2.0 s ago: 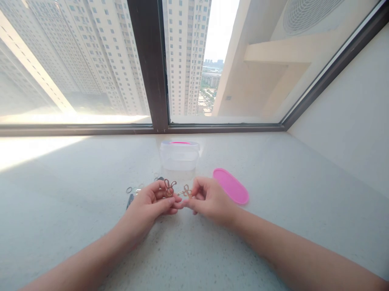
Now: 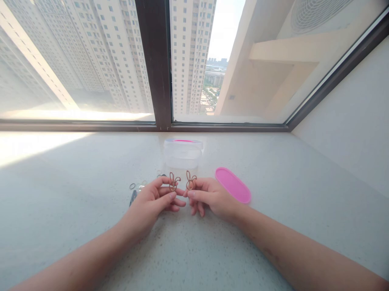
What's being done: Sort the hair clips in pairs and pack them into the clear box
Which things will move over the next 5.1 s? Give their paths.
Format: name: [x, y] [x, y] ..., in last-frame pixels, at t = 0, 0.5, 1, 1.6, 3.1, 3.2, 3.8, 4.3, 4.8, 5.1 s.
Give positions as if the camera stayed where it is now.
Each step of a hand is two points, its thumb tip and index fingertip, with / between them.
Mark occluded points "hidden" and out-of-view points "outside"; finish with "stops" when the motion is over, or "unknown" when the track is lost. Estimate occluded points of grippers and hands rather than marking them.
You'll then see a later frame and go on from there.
brown bunny-shaped hair clip: [190, 183] [191, 185] [193, 190] [192, 186] [189, 188] [188, 187] [188, 189] [189, 190] [188, 186] [188, 185]
left hand: [180, 193]/[177, 186] [181, 192]/[175, 186] [180, 190]/[176, 188] [180, 191]/[178, 194] [179, 193]/[176, 195] [179, 191]/[175, 193] [182, 196]/[176, 185] [182, 196]/[178, 186] stops
right hand: [187, 194]/[190, 196] [187, 199]/[188, 197] [187, 201]/[185, 197] [189, 191]/[183, 199] [187, 190]/[186, 197] [187, 189]/[185, 196] [185, 198]/[184, 197] [184, 206]/[183, 199] [186, 200]/[182, 193] [185, 201]/[182, 194]

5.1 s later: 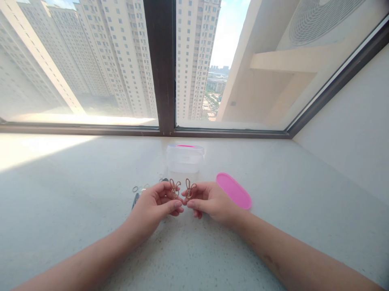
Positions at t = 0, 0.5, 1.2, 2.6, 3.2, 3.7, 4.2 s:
right hand: [186, 206]/[184, 198] [187, 207]/[186, 199] [187, 204]/[183, 202] [188, 196]/[188, 195] [188, 193]/[191, 196] [190, 199]/[193, 194] [189, 202]/[191, 197]

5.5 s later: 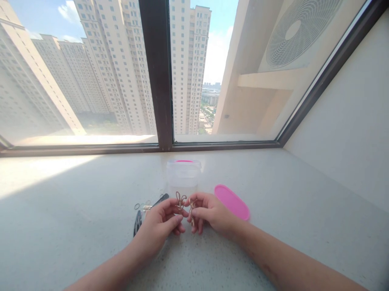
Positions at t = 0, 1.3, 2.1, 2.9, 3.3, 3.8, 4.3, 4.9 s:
brown bunny-shaped hair clip: [181, 202] [178, 203] [176, 205] [175, 208] [174, 206] [175, 206] [174, 205] [174, 202]
left hand: [186, 215]/[185, 207] [184, 212]/[182, 208] [182, 211]/[181, 212] [181, 209]/[180, 215] [179, 208]/[178, 215] [179, 208]/[180, 214] [177, 205]/[178, 211] [183, 211]/[179, 207]
right hand: [192, 215]/[186, 206] [191, 205]/[194, 207] [190, 213]/[190, 211] [191, 217]/[192, 212] [192, 219]/[192, 215] [190, 217]/[192, 214] [190, 219]/[190, 210] [190, 220]/[187, 204]

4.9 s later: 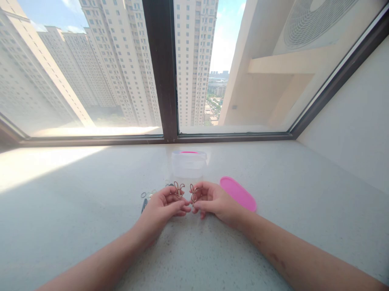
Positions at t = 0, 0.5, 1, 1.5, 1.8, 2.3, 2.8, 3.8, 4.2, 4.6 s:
right hand: [194, 209]/[192, 194] [193, 208]/[195, 201] [193, 202]/[194, 199] [193, 201]/[192, 196] [193, 203]/[193, 199] [192, 206]/[194, 201] [193, 203]/[193, 199] stops

